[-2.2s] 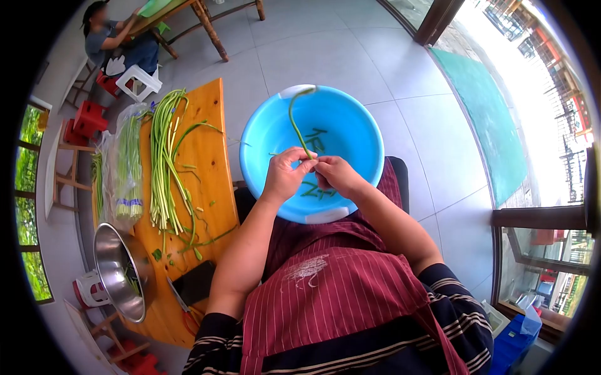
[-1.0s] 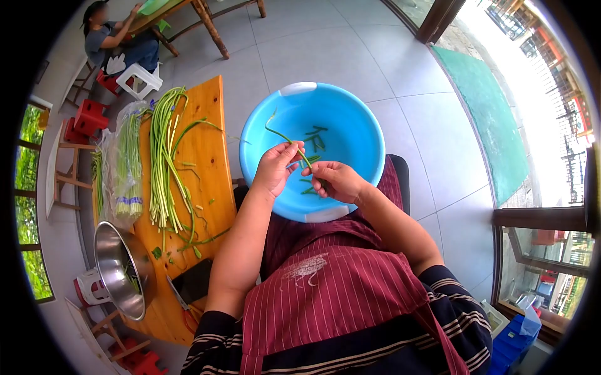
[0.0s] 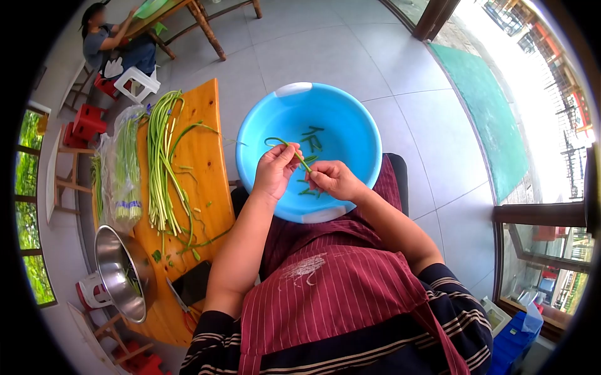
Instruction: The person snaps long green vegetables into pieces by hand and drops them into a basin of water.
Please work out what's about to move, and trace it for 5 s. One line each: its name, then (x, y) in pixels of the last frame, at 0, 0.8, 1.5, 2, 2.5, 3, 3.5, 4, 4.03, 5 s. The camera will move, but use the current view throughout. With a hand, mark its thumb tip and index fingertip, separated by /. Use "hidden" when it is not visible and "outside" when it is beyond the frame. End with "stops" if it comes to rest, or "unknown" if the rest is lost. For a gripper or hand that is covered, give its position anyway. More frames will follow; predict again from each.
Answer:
long green garlic scape: (291, 148) (292, 139) (316, 147) (283, 149) (291, 145) (294, 155) (293, 153) (284, 143) (283, 142) (293, 146)
left hand: (290, 147)/(296, 147) (301, 155)/(308, 154) (317, 165)/(317, 161) (272, 139)/(278, 142) (299, 149)/(303, 151) (309, 159)/(309, 153) (291, 148)/(295, 148) (283, 142)/(287, 143) (289, 143)/(292, 144) (297, 148)/(298, 148)
right hand: (311, 175)/(309, 182) (311, 158)/(305, 166) (309, 162)/(306, 169) (306, 183)/(300, 184) (306, 160)/(298, 169) (306, 161)/(302, 168) (308, 172)/(306, 176) (309, 167)/(303, 171) (311, 155)/(305, 160) (307, 160)/(305, 169)

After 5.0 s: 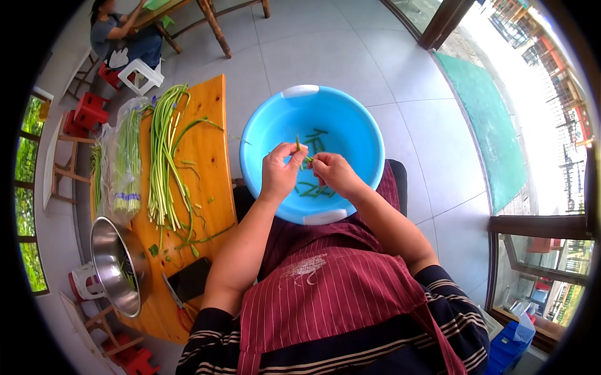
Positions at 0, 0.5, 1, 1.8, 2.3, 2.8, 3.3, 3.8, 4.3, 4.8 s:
long green garlic scape: (299, 147) (297, 155) (276, 150) (303, 155) (308, 164) hidden hidden hidden hidden hidden
long green garlic scape: hidden hidden hidden hidden hidden hidden hidden (165, 178) (84, 153) (238, 146)
left hand: (303, 149)/(304, 149) (290, 145)/(297, 151) (268, 139)/(275, 142) (308, 158)/(307, 160) (308, 163)/(310, 167) (249, 144)/(248, 141) (179, 205)/(176, 207) (178, 184)/(175, 188) (65, 188)/(67, 183) (287, 155)/(288, 152)
right hand: (311, 162)/(309, 171) (312, 172)/(308, 175) (320, 180)/(314, 178) (317, 165)/(315, 161) (326, 174)/(321, 169) (328, 161)/(326, 157) (326, 170)/(324, 166) (337, 175)/(334, 170) (339, 177)/(335, 172) (334, 167)/(326, 166)

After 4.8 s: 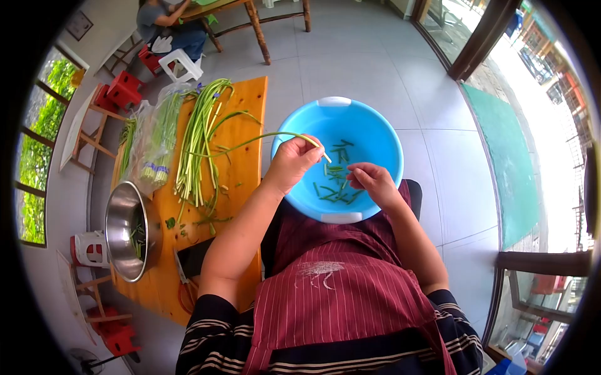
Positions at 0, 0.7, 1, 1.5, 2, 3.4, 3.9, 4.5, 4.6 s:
long green garlic scape: (277, 134) (295, 133) (298, 134) (287, 130) (283, 126) (327, 206) (315, 129) (392, 190) (357, 139)
left hand: (318, 149)/(320, 147) (328, 150)/(330, 149) (336, 154)/(338, 151) (326, 145)/(327, 145) (326, 146)/(329, 146) (342, 160)/(340, 156) (334, 154)/(335, 158) (343, 165)/(344, 160) (345, 167)/(345, 163)
right hand: (357, 170)/(350, 169) (345, 168)/(339, 172) (346, 160)/(342, 164) (294, 169)/(288, 163) (329, 138)/(325, 135) (352, 162)/(348, 164) (338, 164)/(334, 167) (338, 162)/(336, 168) (344, 162)/(341, 165)

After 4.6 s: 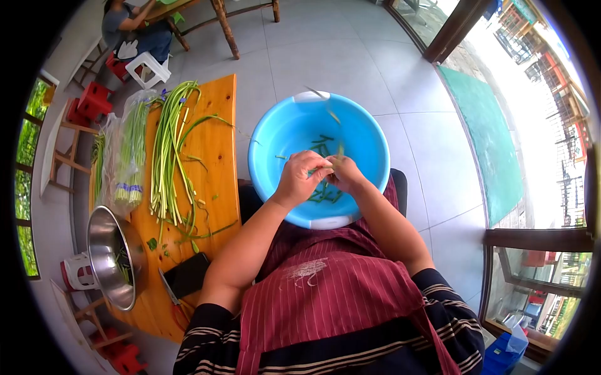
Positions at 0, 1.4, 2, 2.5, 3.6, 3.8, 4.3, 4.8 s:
long green garlic scape: (338, 136) (309, 129) (307, 160) (297, 135) (298, 138) (295, 139) (294, 139) (301, 146)
left hand: (328, 169)/(327, 165) (318, 160)/(320, 160) (325, 164)/(325, 160) (317, 156)/(319, 159) (308, 149)/(311, 149) (305, 146)/(308, 146) (315, 154)/(312, 153) (317, 160)/(315, 164)

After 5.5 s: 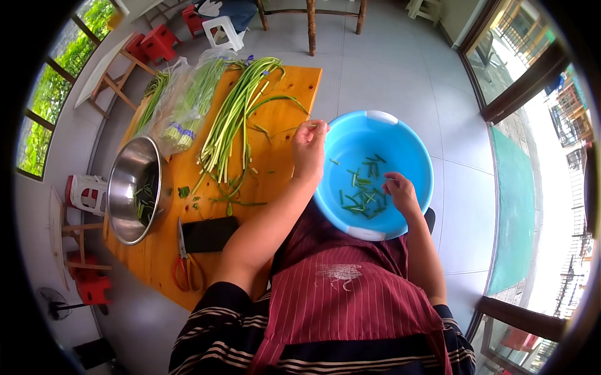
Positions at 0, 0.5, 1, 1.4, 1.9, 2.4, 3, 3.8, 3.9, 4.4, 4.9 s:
long green garlic scape: hidden hidden hidden (239, 138) (246, 107) (366, 117) (362, 127) (346, 127) (337, 134) (364, 118) (358, 119)
left hand: (322, 124)/(322, 125) (192, 149)/(200, 143) (172, 152)/(179, 148) (244, 151)/(236, 150) (239, 129)/(243, 122) (375, 162)/(375, 159) (367, 158)/(369, 156) (373, 162)/(374, 161) (379, 168)/(380, 166) (380, 161)/(381, 160) (371, 161)/(374, 159)
right hand: (388, 181)/(385, 178) (385, 181)/(385, 179) (385, 187)/(383, 185) (382, 189)/(381, 186) (386, 192)/(384, 190) (386, 183)/(380, 185) (377, 181)/(372, 182) (380, 175)/(373, 175) (381, 172)/(374, 172) (367, 151)/(366, 142) (335, 150)/(330, 144)

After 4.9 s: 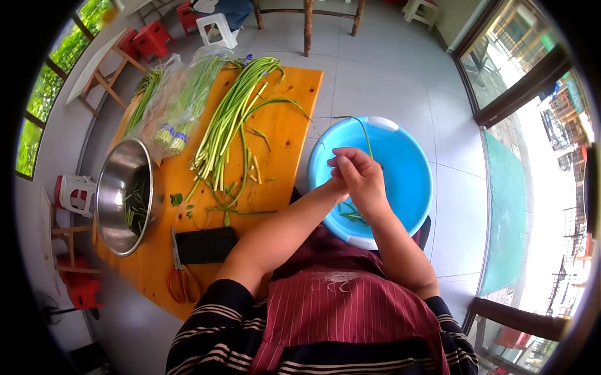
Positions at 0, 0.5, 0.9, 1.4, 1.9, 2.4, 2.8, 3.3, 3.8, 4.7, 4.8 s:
long green garlic scape: (362, 126) (379, 145) (366, 140) (360, 122) (367, 138) (362, 139) (376, 150) (365, 145) (355, 188) (362, 164) (372, 167)
left hand: (375, 170)/(377, 168) (382, 183)/(384, 187) (372, 162)/(375, 164) (383, 172)/(384, 168) (382, 180)/(383, 180) (378, 166)/(378, 167) (385, 182)/(386, 182) (382, 173)/(382, 170) (395, 207)/(399, 202) (390, 187)/(390, 182) (397, 197)/(396, 193)
right hand: (342, 160)/(336, 154) (390, 186)/(376, 190) (379, 190)/(371, 193) (377, 183)/(372, 189) (383, 189)/(376, 191) (378, 187)/(373, 192) (382, 185)/(376, 187) (377, 186)/(373, 192) (384, 183)/(380, 186) stops

